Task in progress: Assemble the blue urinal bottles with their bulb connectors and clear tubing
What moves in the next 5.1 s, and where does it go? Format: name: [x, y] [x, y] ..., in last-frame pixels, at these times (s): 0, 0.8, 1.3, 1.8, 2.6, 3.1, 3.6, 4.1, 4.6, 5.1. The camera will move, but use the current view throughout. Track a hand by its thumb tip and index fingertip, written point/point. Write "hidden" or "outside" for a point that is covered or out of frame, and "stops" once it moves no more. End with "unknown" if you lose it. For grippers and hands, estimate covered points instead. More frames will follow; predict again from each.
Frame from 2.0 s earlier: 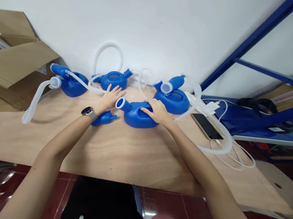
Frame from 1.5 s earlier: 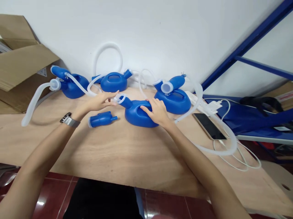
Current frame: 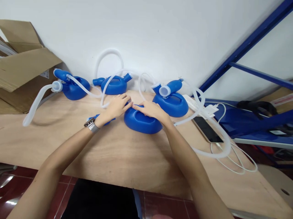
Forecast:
blue urinal bottle: [142, 120] [141, 120] [142, 121] [135, 120] stops
blue bulb connector: [98, 119] [98, 119] [104, 117] [107, 120] [116, 127] [110, 122] [113, 127] [112, 124] [108, 119] [110, 119]
clear corrugated tube: [149, 77] [147, 78] [149, 77] [149, 77] [148, 76] [152, 78] [150, 79] [152, 77] [157, 81] [156, 82]
left hand: [133, 102]/[130, 103] [131, 101]/[129, 103] [111, 119]/[109, 109] [104, 126]/[103, 113] [112, 126]/[111, 121] [103, 121]/[105, 117] [108, 129]/[106, 122] [109, 127]/[106, 120] [99, 113]/[102, 115] [103, 117]/[105, 116]
right hand: [130, 105]/[138, 112] [130, 106]/[137, 112] [130, 105]/[137, 110] [134, 102]/[136, 94] [173, 120]/[170, 118] [130, 119]/[131, 115] [126, 125]/[132, 123] [122, 125]/[127, 122] [125, 113]/[124, 111] [124, 111]/[124, 109]

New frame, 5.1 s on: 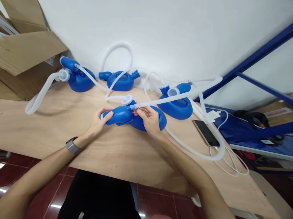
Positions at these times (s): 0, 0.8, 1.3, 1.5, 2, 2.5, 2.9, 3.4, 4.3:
clear corrugated tube: [174, 82] [172, 82] [172, 82] [170, 80] [171, 79] [170, 80] [170, 80] [171, 81] [166, 77]
left hand: [114, 112]/[113, 112] [116, 117]/[114, 115] [116, 117]/[113, 114] [116, 118]/[112, 114] [114, 117]/[111, 113] [113, 116]/[112, 113] [113, 115]/[112, 113] [114, 117]/[114, 114] [118, 125]/[116, 117]
right hand: [136, 109]/[135, 107] [137, 110]/[133, 114] [135, 112]/[132, 113] [134, 112]/[132, 114] [136, 110]/[131, 115] [136, 111]/[131, 111] [136, 112]/[132, 114] [136, 114]/[133, 118] [136, 116]/[138, 121]

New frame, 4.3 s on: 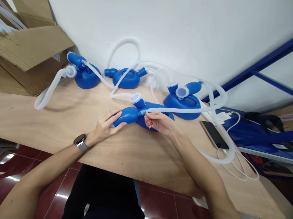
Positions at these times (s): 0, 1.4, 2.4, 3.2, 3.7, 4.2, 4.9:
blue bulb connector: [127, 116] [129, 116] [120, 108] [132, 69] [134, 69] [139, 70] [141, 72]
clear corrugated tube: [179, 74] [176, 80] [185, 79] [216, 87] [211, 86] [199, 84] [199, 81]
left hand: [125, 123]/[122, 115] [121, 124]/[130, 126] [117, 113]/[105, 101] [159, 104]/[152, 105] [156, 99]/[152, 105] [156, 95]/[150, 102] [150, 91]/[146, 101]
right hand: [144, 115]/[145, 120] [143, 115]/[151, 124] [144, 112]/[142, 113] [161, 100]/[156, 97] [162, 97]/[159, 94] [155, 95]/[153, 93] [151, 97]/[150, 97]

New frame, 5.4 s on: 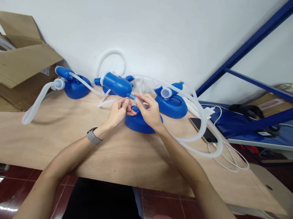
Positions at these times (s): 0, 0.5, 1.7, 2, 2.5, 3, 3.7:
blue urinal bottle: [141, 121] [141, 121] [141, 121] [141, 121] [141, 121] [141, 121] [134, 130]
blue bulb connector: [117, 85] [118, 88] [114, 84] [113, 83] [124, 87] [132, 96] [139, 112]
clear corrugated tube: [167, 84] [165, 84] [170, 84] [166, 83] [168, 85] [201, 81] [195, 86]
left hand: [133, 95]/[130, 105] [134, 99]/[132, 107] [137, 100]/[135, 107] [136, 100]/[135, 106] [130, 95]/[125, 93] [133, 103]/[124, 89] [134, 117]/[118, 96]
right hand: [135, 100]/[132, 96] [134, 100]/[133, 98] [137, 100]/[134, 97] [136, 100]/[134, 97] [146, 95]/[144, 93] [155, 106]/[155, 103] [131, 127]/[135, 111]

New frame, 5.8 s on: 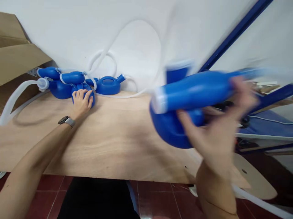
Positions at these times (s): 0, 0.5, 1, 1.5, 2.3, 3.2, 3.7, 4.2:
blue urinal bottle: [83, 97] [73, 103] stops
blue bulb connector: [73, 78] [62, 83] stops
clear corrugated tube: [153, 27] [143, 66] stops
blue urinal bottle: hidden [125, 125] [135, 116] [134, 112] stops
blue bulb connector: hidden [118, 101] [106, 108] [110, 115] [117, 112] [122, 109] [111, 118] [113, 114]
clear corrugated tube: hidden [192, 140] [171, 138] [180, 141] [186, 144] [181, 141] [179, 144] [182, 141]
translucent white connector insert: hidden [109, 106] [95, 111] [99, 113] [98, 116] stops
thin white plastic ring: hidden hidden hidden [101, 113] [108, 112] [100, 112] [99, 109] [99, 109]
left hand: [94, 98]/[91, 92] [119, 109]/[112, 94] [101, 117]/[102, 105] [102, 109]/[103, 110] [106, 117]/[103, 114] [100, 115]/[98, 115] [107, 121]/[106, 112] [106, 120]/[104, 110]

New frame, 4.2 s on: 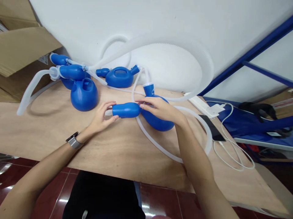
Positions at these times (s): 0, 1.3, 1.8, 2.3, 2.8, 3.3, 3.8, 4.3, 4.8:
blue urinal bottle: [158, 115] [158, 115] [158, 115] [158, 115] [158, 115] [164, 115] [169, 116] [175, 115] [176, 116]
blue bulb connector: [126, 110] [110, 108] [108, 105] [114, 111] [111, 112] [119, 118] [123, 120] stops
clear corrugated tube: [207, 150] [204, 152] [198, 150] [196, 139] [199, 140] [208, 153] [208, 153] [186, 154] [182, 151]
left hand: [118, 116]/[116, 105] [97, 100]/[98, 98] [98, 101]/[94, 98] [104, 106]/[103, 102] [106, 106]/[107, 104] [113, 109]/[112, 109] [150, 94]/[150, 86] [136, 76]/[139, 82] [141, 82]/[140, 81]
right hand: [140, 105]/[133, 103] [134, 107]/[123, 108] [132, 104]/[125, 103] [124, 112]/[129, 110] [140, 97]/[149, 99] [152, 93]/[156, 90] [149, 97]/[151, 96] [146, 102]/[144, 91] [146, 101]/[144, 92]

